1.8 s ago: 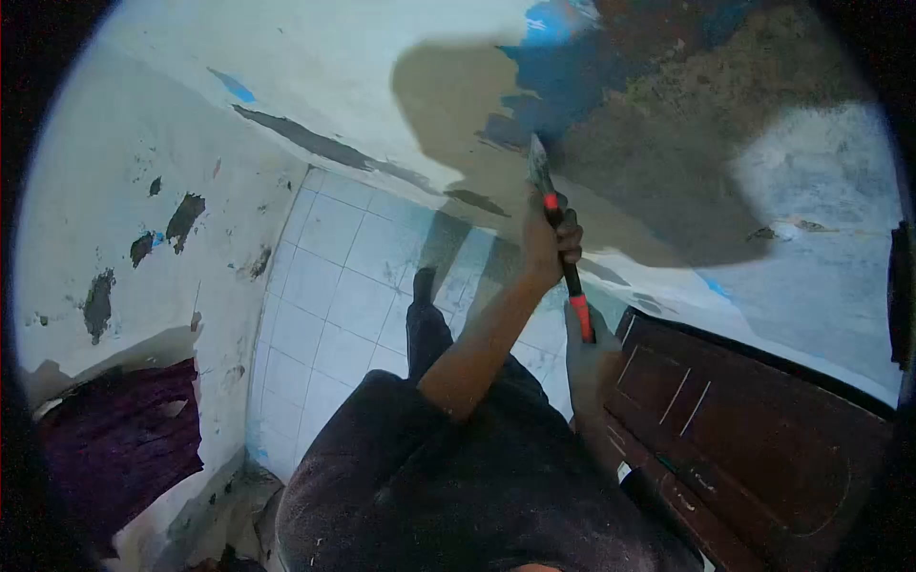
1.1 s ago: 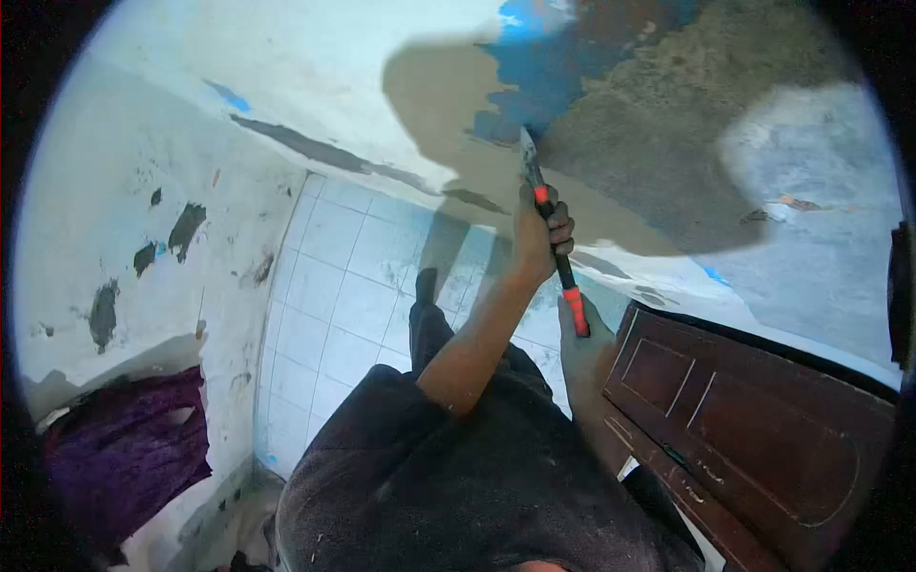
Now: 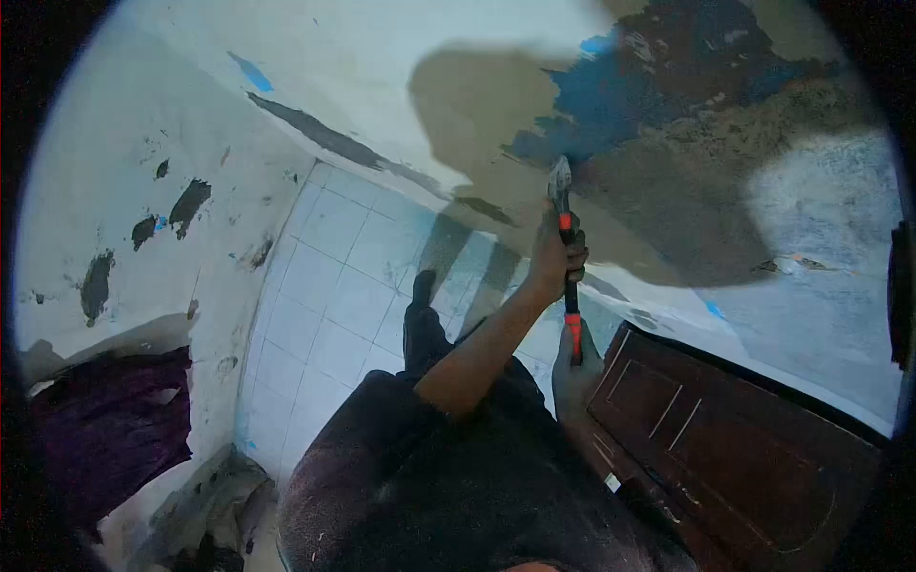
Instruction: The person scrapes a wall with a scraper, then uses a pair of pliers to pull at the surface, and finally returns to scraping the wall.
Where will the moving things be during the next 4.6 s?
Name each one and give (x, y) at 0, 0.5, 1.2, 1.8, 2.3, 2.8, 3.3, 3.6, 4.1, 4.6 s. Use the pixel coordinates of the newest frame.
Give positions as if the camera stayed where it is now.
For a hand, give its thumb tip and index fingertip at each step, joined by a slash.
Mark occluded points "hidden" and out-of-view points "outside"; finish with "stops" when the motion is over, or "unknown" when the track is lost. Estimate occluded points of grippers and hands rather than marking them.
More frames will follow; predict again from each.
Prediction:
left hand: (546, 200)/(572, 229) (536, 196)/(563, 227) (531, 212)/(551, 233) (541, 212)/(561, 233) (544, 210)/(564, 234) (546, 211)/(569, 230) (537, 206)/(559, 221) (537, 202)/(561, 220) unknown
right hand: (568, 331)/(578, 319) (567, 319)/(576, 307) (560, 326)/(561, 324) (569, 329)/(573, 322) (579, 324)/(584, 318) (585, 323)/(593, 316) (584, 317)/(593, 308) (588, 315)/(594, 307) (582, 316)/(588, 310) (574, 320)/(580, 317)

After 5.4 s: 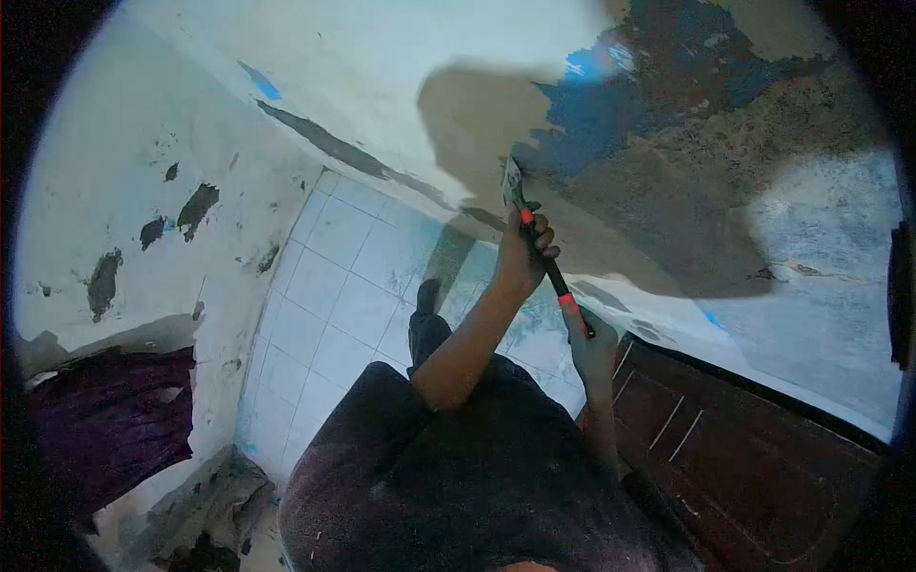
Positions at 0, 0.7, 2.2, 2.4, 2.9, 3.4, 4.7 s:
paint scraper with red and black handle: (544, 249) (544, 251) (549, 260) (543, 255) (543, 254) (542, 251) (566, 272)
left hand: (515, 205)/(537, 208) (520, 207)/(534, 213) (522, 210)/(537, 215) (520, 211)/(536, 216) (513, 207)/(532, 214) (517, 201)/(535, 207) (541, 222)/(561, 232)
right hand: (570, 312)/(574, 310) (568, 321)/(574, 321) (567, 321)/(573, 323) (567, 319)/(570, 321) (565, 317)/(566, 326) (569, 309)/(575, 320) (582, 336)/(581, 353)

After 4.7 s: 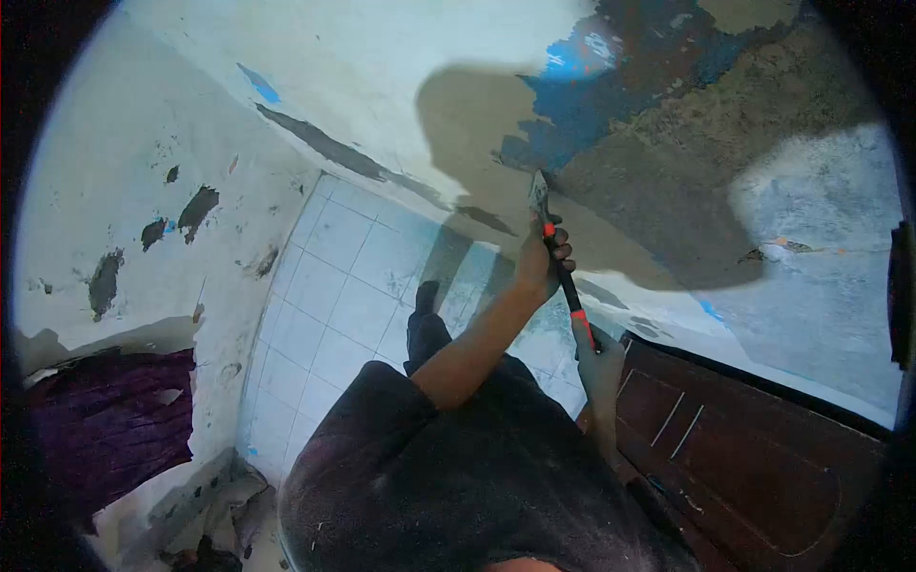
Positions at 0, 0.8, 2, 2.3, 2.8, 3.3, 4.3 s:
paint scraper with red and black handle: (560, 262) (568, 272) (565, 261) (558, 258) (521, 250) (492, 234) (495, 234)
left hand: (534, 214)/(554, 223) (550, 219)/(570, 231) (547, 214)/(564, 224) (544, 213)/(563, 225) (522, 199)/(533, 216) (510, 201)/(508, 217) (507, 199)/(506, 215)
right hand: (577, 324)/(578, 342) (579, 332)/(577, 348) (571, 318)/(571, 331) (560, 319)/(563, 326) (508, 300)/(506, 312) (454, 275)/(454, 289) (456, 273)/(458, 285)

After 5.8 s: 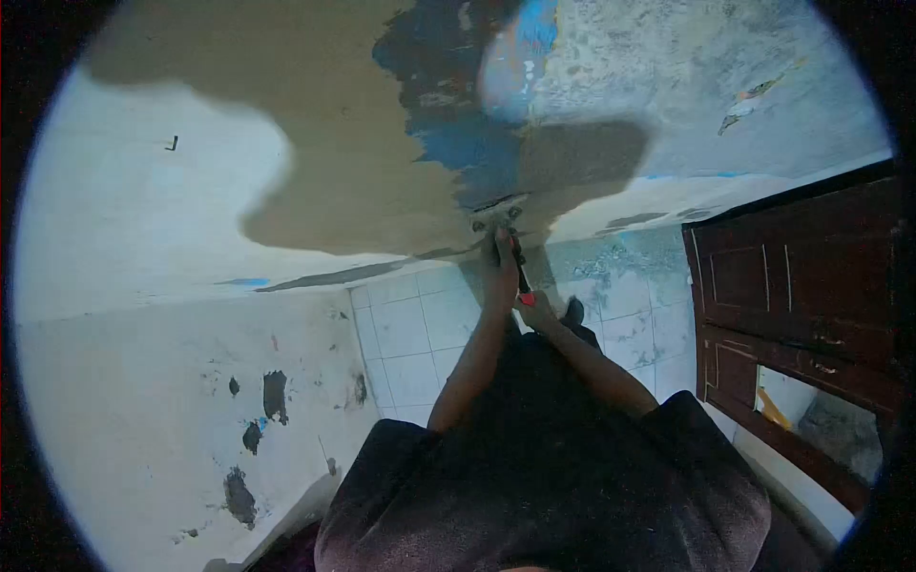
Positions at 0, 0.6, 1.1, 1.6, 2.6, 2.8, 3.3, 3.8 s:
paint scraper with red and black handle: (515, 255) (516, 252) (519, 247) (519, 251) (508, 244) (507, 254) (488, 263) (477, 266)
left hand: (500, 231)/(511, 242) (503, 227)/(514, 235) (506, 226)/(519, 238) (503, 230)/(512, 236) (491, 221)/(508, 230) (484, 233)/(504, 244) (472, 245)/(486, 254) (461, 246)/(475, 259)
right hand: (510, 302)/(519, 311) (515, 297)/(524, 302) (517, 300)/(525, 309) (517, 301)/(526, 310) (507, 294)/(515, 304) (512, 303)/(519, 307) (490, 317)/(499, 321) (475, 318)/(481, 323)

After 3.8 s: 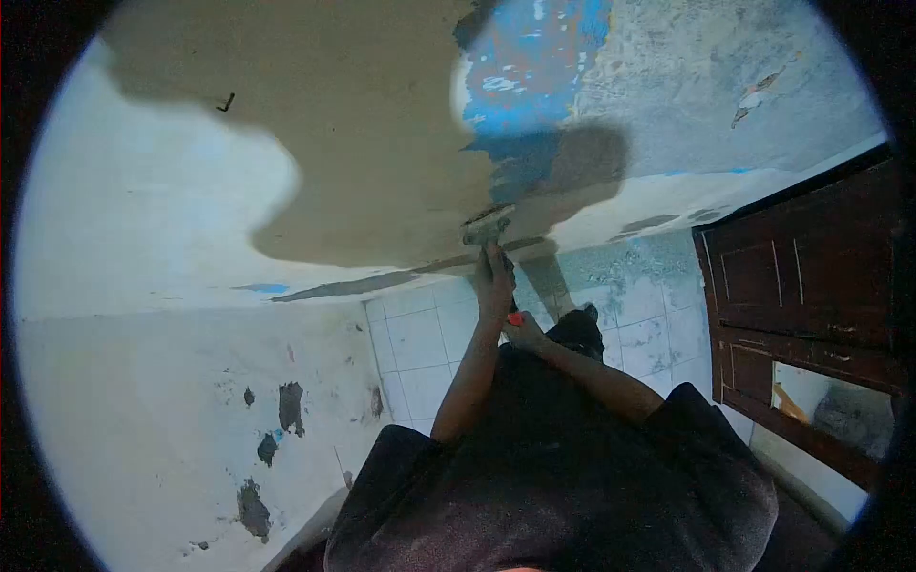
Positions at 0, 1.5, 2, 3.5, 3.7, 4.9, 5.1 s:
right hand: (500, 322)/(506, 328) (499, 315)/(508, 322) (499, 310)/(509, 314) (498, 317)/(507, 326) (499, 317)/(508, 326) (504, 314)/(516, 319) (501, 304)/(511, 310)

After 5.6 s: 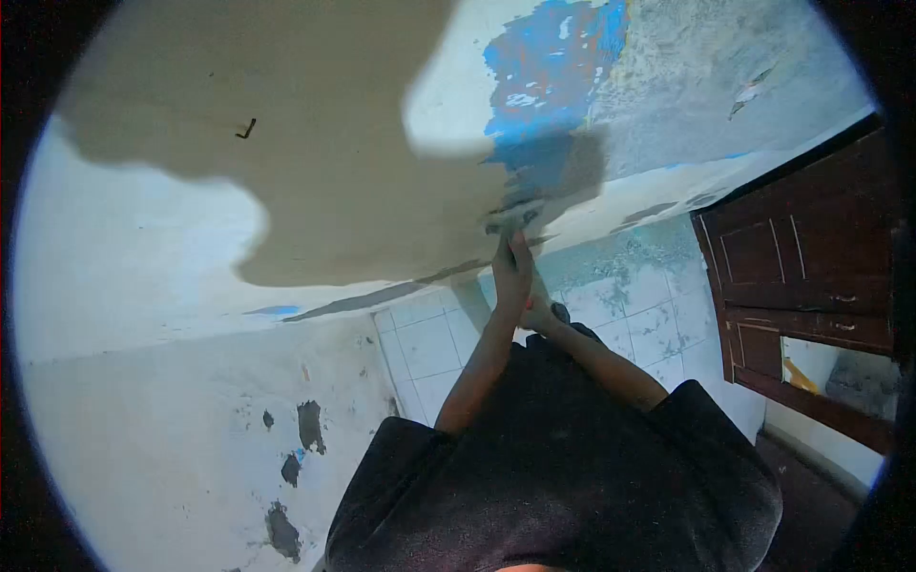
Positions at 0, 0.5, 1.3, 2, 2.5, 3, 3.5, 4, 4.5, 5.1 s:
left hand: (518, 237)/(524, 241) (525, 236)/(533, 247) (527, 231)/(534, 247) (529, 236)/(537, 249) (503, 247)/(512, 260) (503, 241)/(512, 255) (506, 243)/(515, 258) (509, 242)/(516, 257) (509, 242)/(518, 258) (503, 244)/(511, 261)
right hand: (509, 308)/(516, 316) (524, 312)/(526, 310) (523, 308)/(530, 313) (524, 312)/(535, 318) (511, 322)/(521, 332) (505, 314)/(516, 323) (506, 320)/(516, 330) stops

